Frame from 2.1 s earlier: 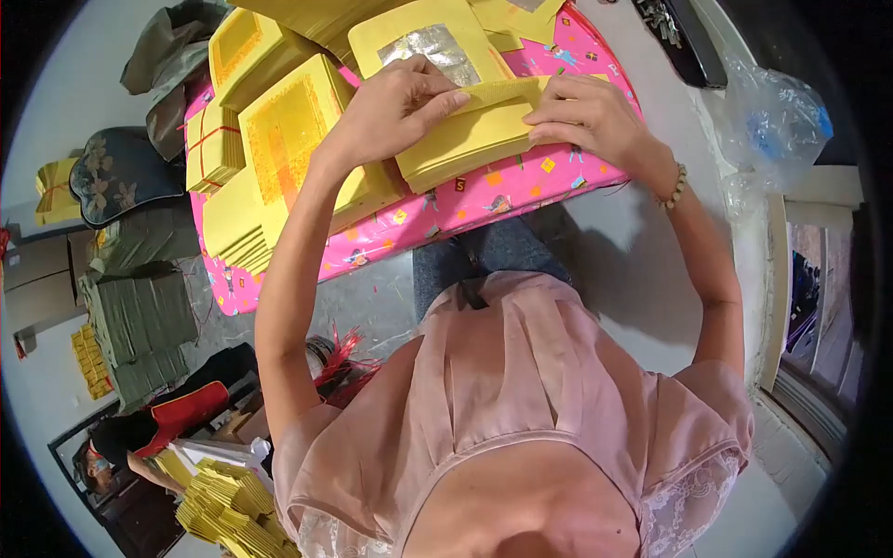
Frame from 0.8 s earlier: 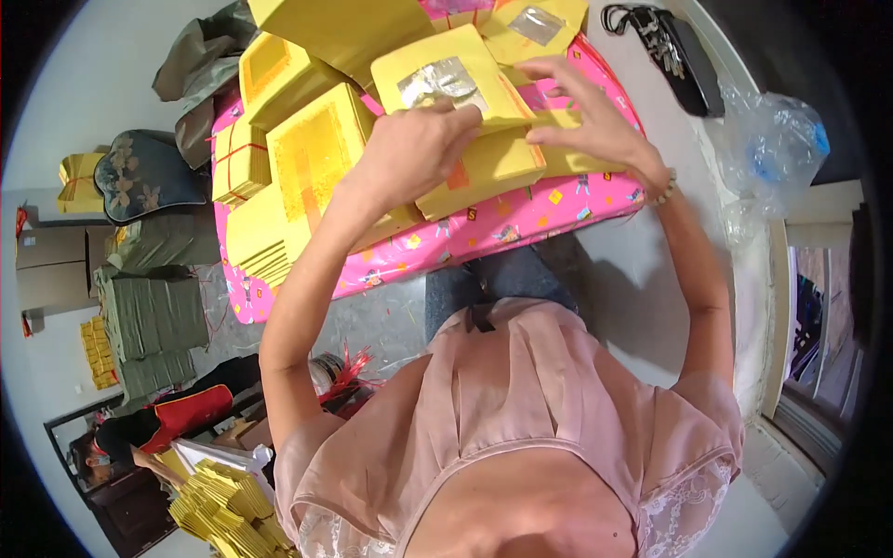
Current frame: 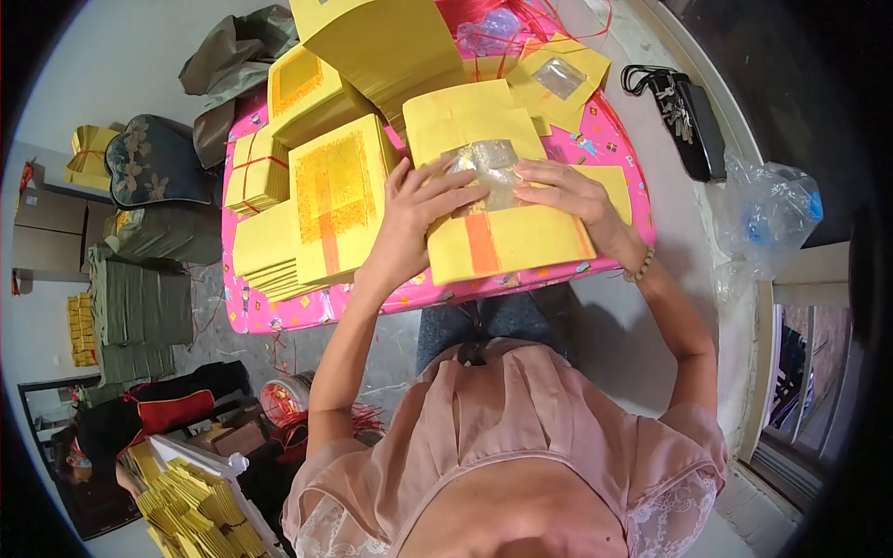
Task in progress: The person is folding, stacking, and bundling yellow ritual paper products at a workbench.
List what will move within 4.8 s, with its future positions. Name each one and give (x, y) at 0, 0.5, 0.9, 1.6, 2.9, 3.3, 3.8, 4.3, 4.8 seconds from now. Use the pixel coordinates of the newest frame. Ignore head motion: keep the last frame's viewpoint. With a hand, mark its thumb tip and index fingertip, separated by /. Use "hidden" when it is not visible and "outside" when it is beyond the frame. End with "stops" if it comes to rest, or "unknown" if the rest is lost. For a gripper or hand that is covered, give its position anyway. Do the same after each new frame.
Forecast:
yellow joss paper sheets with silver foil: (491, 188) (487, 178) (496, 106) (472, 83) (515, 174) (520, 183) (519, 185) (512, 175) (512, 160)
left hand: (460, 223)/(481, 185) (463, 221)/(474, 191) (445, 147)/(441, 143) (413, 78)/(396, 68) (515, 299)/(511, 180) (514, 209)/(491, 148) (512, 207)/(492, 157) (508, 180)/(490, 140) (506, 155)/(498, 132)
right hand: (539, 213)/(523, 189) (542, 206)/(526, 180) (542, 122)/(532, 115) (513, 58)/(517, 38) (548, 166)/(519, 146) (524, 168)/(521, 143) (527, 187)/(539, 149) (530, 158)/(529, 134) (530, 123)/(513, 124)

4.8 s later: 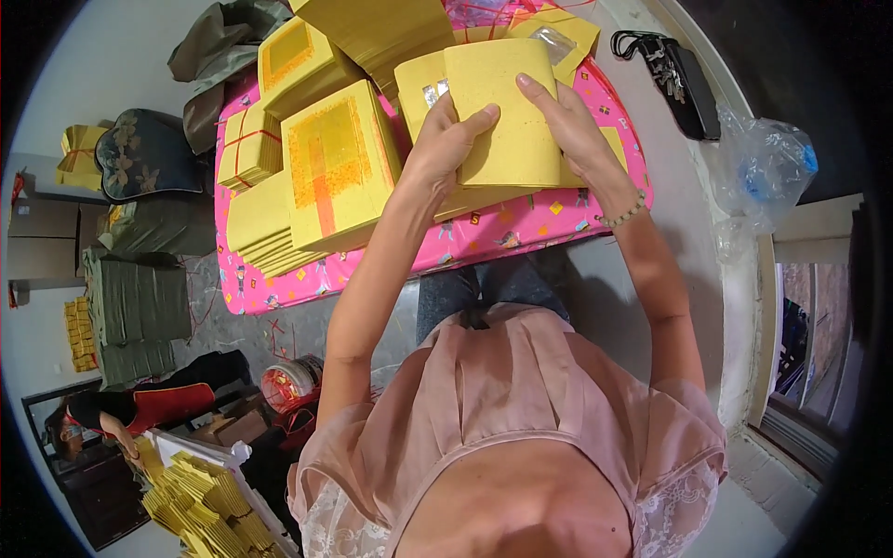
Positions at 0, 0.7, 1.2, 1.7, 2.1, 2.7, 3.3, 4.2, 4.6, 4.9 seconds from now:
yellow joss paper sheets with silver foil: (505, 114) (511, 126) (514, 138) (499, 157) (500, 186) (572, 161) (602, 175) (565, 241) (568, 240) (603, 217)
left hand: (499, 108)/(489, 89) (509, 128)/(483, 87) (502, 139)/(478, 99) (487, 151)/(468, 116) (477, 175)/(462, 140) (560, 139)/(550, 112) (577, 186)/(568, 163) (550, 237)/(554, 209) (552, 237)/(555, 208) (595, 208)/(588, 174)
right hand: (521, 77)/(505, 82) (538, 114)/(529, 85) (554, 103)/(538, 86) (538, 137)/(530, 132) (522, 188)/(514, 195) (584, 206)/(573, 200) (606, 208)/(609, 186) (615, 259)/(615, 248) (617, 260)/(617, 250) (643, 226)/(640, 202)

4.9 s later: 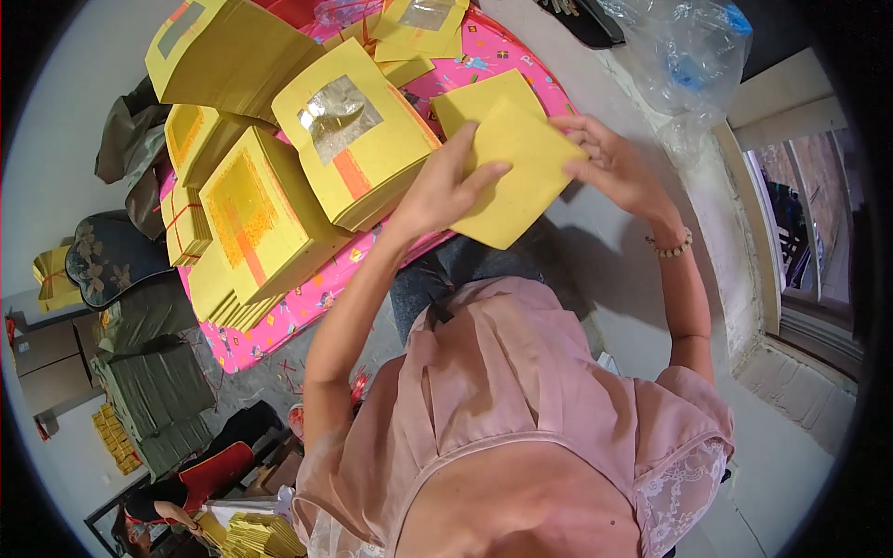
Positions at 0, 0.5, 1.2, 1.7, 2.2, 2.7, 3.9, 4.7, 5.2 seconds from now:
yellow joss paper sheets with silver foil: (513, 170) (498, 95) (490, 109) (481, 109) (468, 121) (378, 91) stops
left hand: (505, 163)/(490, 130) (496, 96)/(478, 81) (489, 117)/(457, 103) (483, 117)/(461, 103) (494, 83)/(473, 62) (394, 188)/(375, 152) (360, 180)/(363, 163) (360, 182)/(353, 149) (328, 171)/(343, 135)
right hand: (566, 163)/(556, 138) (539, 96)/(538, 95) (525, 115)/(537, 114) (483, 133)/(499, 90) (487, 129)/(505, 87) (437, 158)/(417, 128) (416, 118)/(421, 121) (407, 112)/(417, 111) (406, 127)/(365, 87)

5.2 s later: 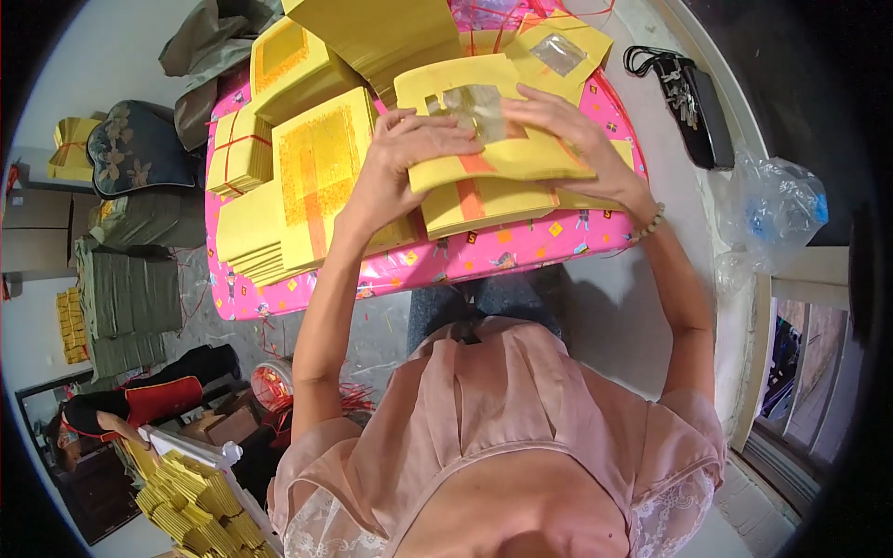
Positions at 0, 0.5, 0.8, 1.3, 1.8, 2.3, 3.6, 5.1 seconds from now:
yellow joss paper sheets with silver foil: (481, 123) (478, 117) (468, 85) (529, 142) (538, 176) (565, 177) (548, 158) (565, 156)
left hand: (437, 173)/(474, 149) (453, 142)/(451, 134) (439, 116)/(433, 110) (538, 239)/(544, 182) (498, 164)/(502, 84) (563, 208)/(578, 144) (542, 174)/(522, 119) (568, 143)/(564, 119)
right hand: (535, 171)/(515, 114) (511, 126)/(508, 120) (508, 103)/(508, 79) (597, 151)/(523, 126) (624, 182)/(545, 155) (629, 196)/(553, 165) (580, 162)/(577, 140) (623, 120)/(602, 119)

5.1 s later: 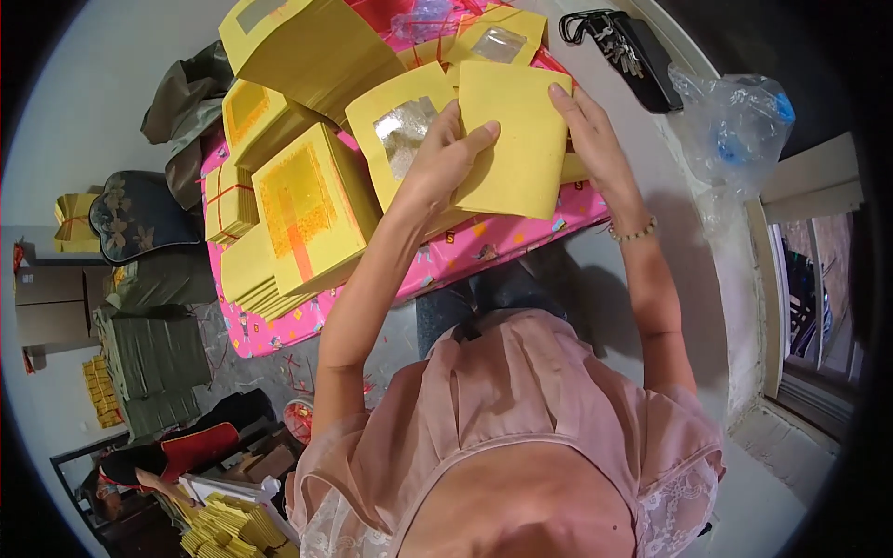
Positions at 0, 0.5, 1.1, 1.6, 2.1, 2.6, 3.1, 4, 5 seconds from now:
yellow joss paper sheets with silver foil: (513, 139) (520, 140) (526, 147) (532, 128) (559, 102) (546, 134) (545, 160) (541, 154) (551, 133)
left hand: (504, 125)/(499, 104) (512, 123)/(505, 104) (516, 134)/(506, 105) (519, 110)/(515, 93) (546, 79)/(539, 64) (554, 117)/(553, 108) (546, 150)/(549, 136) (531, 124)/(526, 103) (428, 225)/(420, 189)
right hand: (554, 89)/(539, 94) (547, 120)/(533, 114) (565, 107)/(544, 106) (556, 146)/(544, 163) (567, 156)/(551, 150) (589, 133)/(583, 134) (575, 165)/(580, 165) (554, 158)/(568, 140) (483, 187)/(477, 173)

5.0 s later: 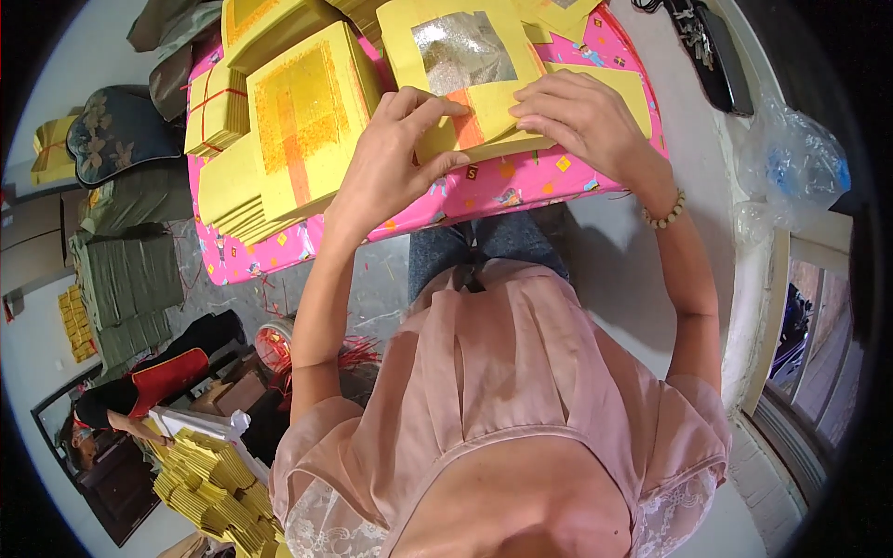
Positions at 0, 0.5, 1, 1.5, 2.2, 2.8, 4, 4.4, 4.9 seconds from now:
yellow joss paper sheets with silver foil: (463, 59) (464, 60) (462, 60) (462, 55) (456, 22) (446, 31) (497, 80) (515, 114) (495, 99)
left hand: (461, 157)/(459, 114) (459, 145)/(454, 121) (460, 158)/(458, 117) (451, 137)/(450, 120) (439, 76)/(458, 29) (395, 65)/(399, 61) (405, 66)/(400, 53) (438, 85)/(453, 65) (472, 70)/(490, 49)
right hand: (533, 126)/(528, 110) (534, 139)/(532, 106) (538, 137)/(540, 108) (538, 138)/(535, 108) (529, 80)/(534, 22) outside (637, 75)/(581, 46) (625, 88)/(570, 67) (538, 67)/(515, 43)

